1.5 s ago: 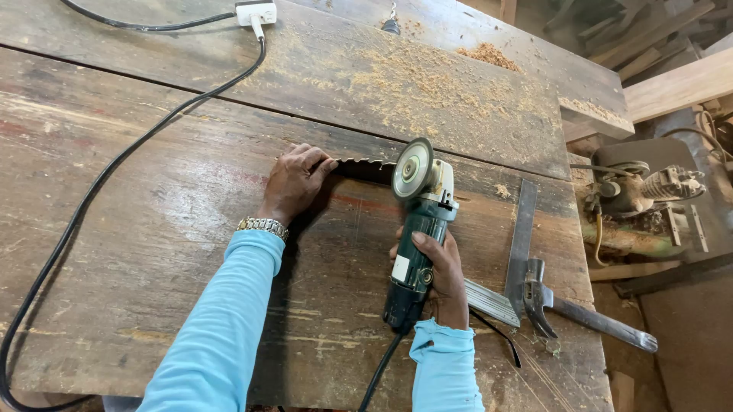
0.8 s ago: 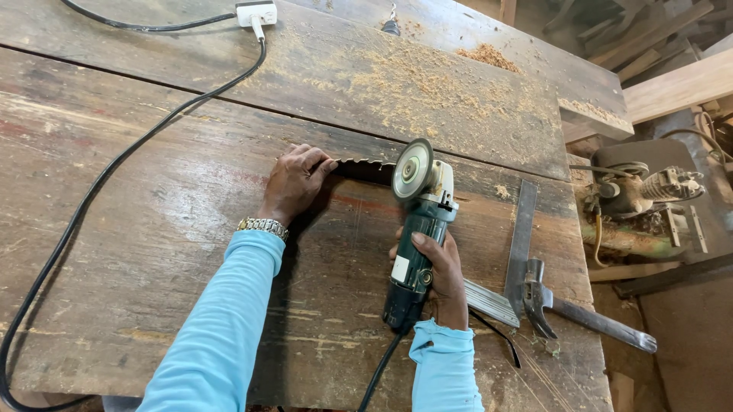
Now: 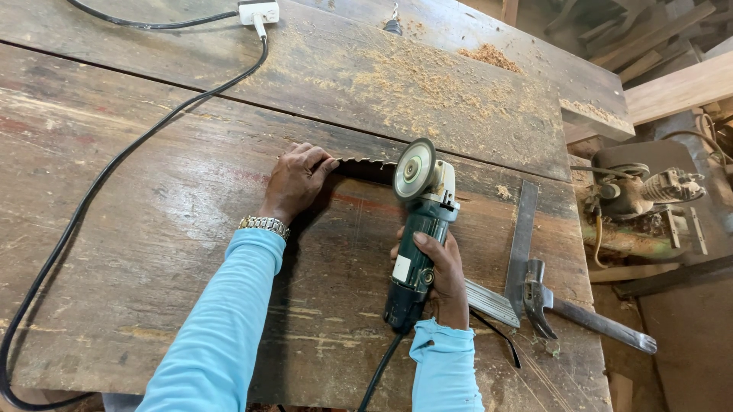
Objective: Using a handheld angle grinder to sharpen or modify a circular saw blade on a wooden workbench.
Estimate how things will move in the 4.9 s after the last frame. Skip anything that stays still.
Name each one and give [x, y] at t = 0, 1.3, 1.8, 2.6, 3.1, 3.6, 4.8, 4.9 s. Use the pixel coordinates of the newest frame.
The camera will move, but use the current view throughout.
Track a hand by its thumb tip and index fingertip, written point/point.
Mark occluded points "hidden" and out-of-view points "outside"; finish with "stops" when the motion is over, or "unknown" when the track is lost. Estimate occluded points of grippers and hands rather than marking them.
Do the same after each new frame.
right hand: [418, 235]/[406, 227] [417, 235]/[407, 226] [420, 237]/[409, 228] [405, 237]/[398, 228] stops

